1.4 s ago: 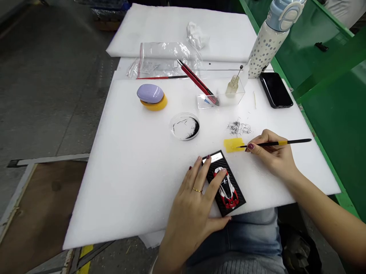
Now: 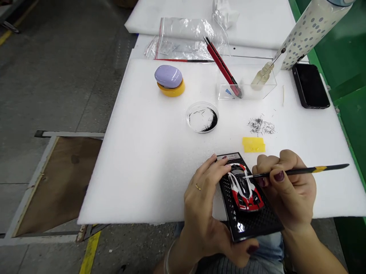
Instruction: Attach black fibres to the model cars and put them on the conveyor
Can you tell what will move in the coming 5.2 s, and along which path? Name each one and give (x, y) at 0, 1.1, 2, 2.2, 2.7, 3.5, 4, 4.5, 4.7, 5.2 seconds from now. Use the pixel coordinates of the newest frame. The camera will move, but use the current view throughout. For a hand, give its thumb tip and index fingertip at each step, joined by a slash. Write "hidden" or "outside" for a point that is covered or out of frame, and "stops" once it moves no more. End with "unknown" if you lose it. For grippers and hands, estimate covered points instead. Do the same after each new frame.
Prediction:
red and white model car on black base: (244, 192) (245, 192) (245, 192) (245, 192) (280, 195) hidden hidden hidden hidden hidden
black tweezers with yellow band: (299, 171) (299, 171) (300, 173) (301, 173) outside outside outside outside outside outside
left hand: (266, 248)/(233, 167) (264, 251)/(231, 168) (261, 246)/(232, 167) (261, 247)/(232, 168) (299, 218)/(261, 170) (279, 226)/(250, 172) outside/(274, 188) outside/(261, 170) (303, 237)/(259, 170) (313, 241)/(262, 175)
right hand: (271, 168)/(278, 178) (272, 171)/(278, 179) (275, 171)/(280, 178) (273, 171)/(279, 176) (349, 187)/(326, 190) (362, 230)/outside outside outside (365, 264)/outside (351, 246)/outside

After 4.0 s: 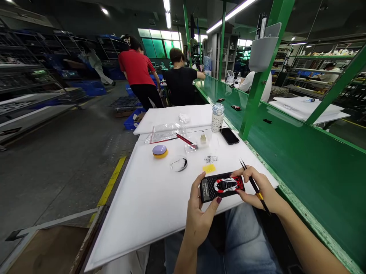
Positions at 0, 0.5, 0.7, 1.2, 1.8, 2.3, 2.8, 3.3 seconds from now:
red and white model car on black base: (224, 186) (226, 181) (225, 179) (223, 178) (223, 180) (254, 165) (294, 165) (300, 166)
black tweezers with yellow band: (256, 189) (260, 185) (257, 183) (255, 179) (249, 179) (280, 178) (302, 171) (211, 185)
left hand: (220, 194)/(203, 174) (218, 188)/(204, 173) (215, 185)/(206, 175) (214, 183)/(207, 177) (218, 185)/(208, 176) (218, 185)/(205, 171) (212, 185)/(212, 183) (219, 188)/(222, 202)
right hand: (238, 189)/(247, 184) (238, 190)/(248, 179) (238, 187)/(246, 177) (236, 185)/(245, 174) (237, 192)/(241, 179) (265, 178)/(276, 172) (292, 164)/(298, 164) (210, 197)/(202, 187)

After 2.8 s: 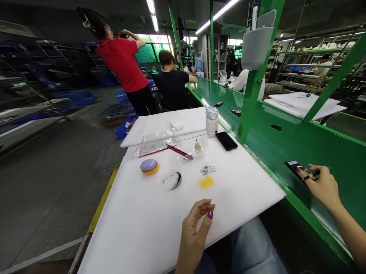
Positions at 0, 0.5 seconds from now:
red and white model car on black base: (301, 170) (313, 179)
black tweezers with yellow band: (309, 176) (209, 205)
left hand: (210, 209)/(210, 203) (218, 212)/(223, 226)
right hand: (297, 170)/(303, 168) (209, 220)/(199, 208)

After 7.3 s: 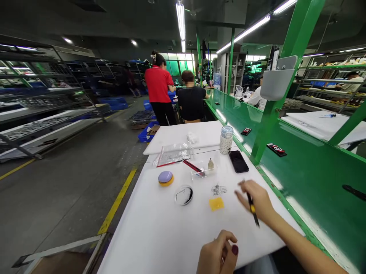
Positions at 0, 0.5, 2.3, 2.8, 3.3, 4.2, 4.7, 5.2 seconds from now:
red and white model car on black base: (277, 149) (277, 149) (277, 149) (289, 161) (217, 236) (211, 245) (211, 246) (214, 252)
black tweezers with yellow band: (252, 205) (246, 172) (281, 177) (295, 166) (239, 268) (259, 173) (265, 177) (217, 168)
left hand: (231, 241)/(233, 246) (194, 232)/(195, 230) unknown
right hand: (237, 190)/(242, 193) (239, 171)/(247, 169) (271, 163)/(267, 164) (287, 157)/(298, 163) (225, 256)/(234, 251) (254, 172)/(254, 168) (256, 170)/(257, 169) (206, 162)/(212, 161)

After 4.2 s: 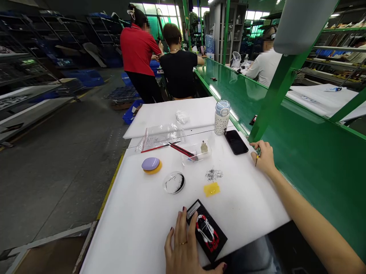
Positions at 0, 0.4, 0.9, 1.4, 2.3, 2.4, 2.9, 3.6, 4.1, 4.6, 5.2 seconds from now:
red and white model car on black base: (206, 231) (207, 232) (204, 239) (201, 238) (204, 237) (205, 237) (205, 238) (206, 237) (207, 238) (207, 237) (202, 236)
black tweezers with yellow band: (257, 155) (265, 159) (212, 152) (249, 216) (224, 158) (222, 153) (229, 160) (214, 154) (213, 159) (217, 160) (229, 186)
thin glue needle with black ball end: hidden hidden (203, 145) (227, 223) (208, 152) (206, 145) (201, 140) stops
left hand: (208, 253)/(194, 214) (206, 249)/(193, 216) (214, 263)/(197, 221) (221, 262)/(196, 216) (218, 260)/(198, 220) (217, 259)/(199, 220) (217, 257)/(199, 220) (217, 255)/(198, 220) (216, 254)/(198, 221) (221, 263)/(198, 221) (218, 241)/(202, 203)
right hand: (252, 154)/(253, 150) (255, 152)/(256, 151) (198, 145)/(205, 143) (219, 180)/(223, 179) unknown

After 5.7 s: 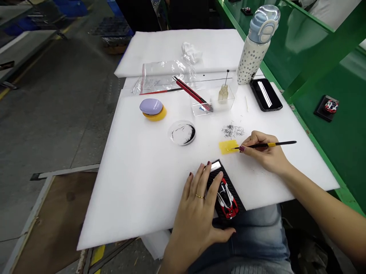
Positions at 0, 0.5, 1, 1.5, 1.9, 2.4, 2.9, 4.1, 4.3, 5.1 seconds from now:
red and white model car on black base: (225, 195) (226, 195) (224, 192) (219, 186) stops
black tweezers with yellow band: (266, 145) (265, 144) (279, 157) (262, 171) (258, 171) stops
left hand: (231, 224)/(221, 173) (227, 214)/(217, 176) (238, 224)/(213, 173) (239, 229)/(205, 168) (244, 240)/(203, 169) (248, 243)/(202, 169) (250, 245)/(202, 168) (248, 248)/(202, 169) stops
right hand: (236, 149)/(247, 151) (236, 150)/(246, 151) (249, 157)/(261, 162) (240, 174)/(250, 178) (237, 175)/(247, 178) stops

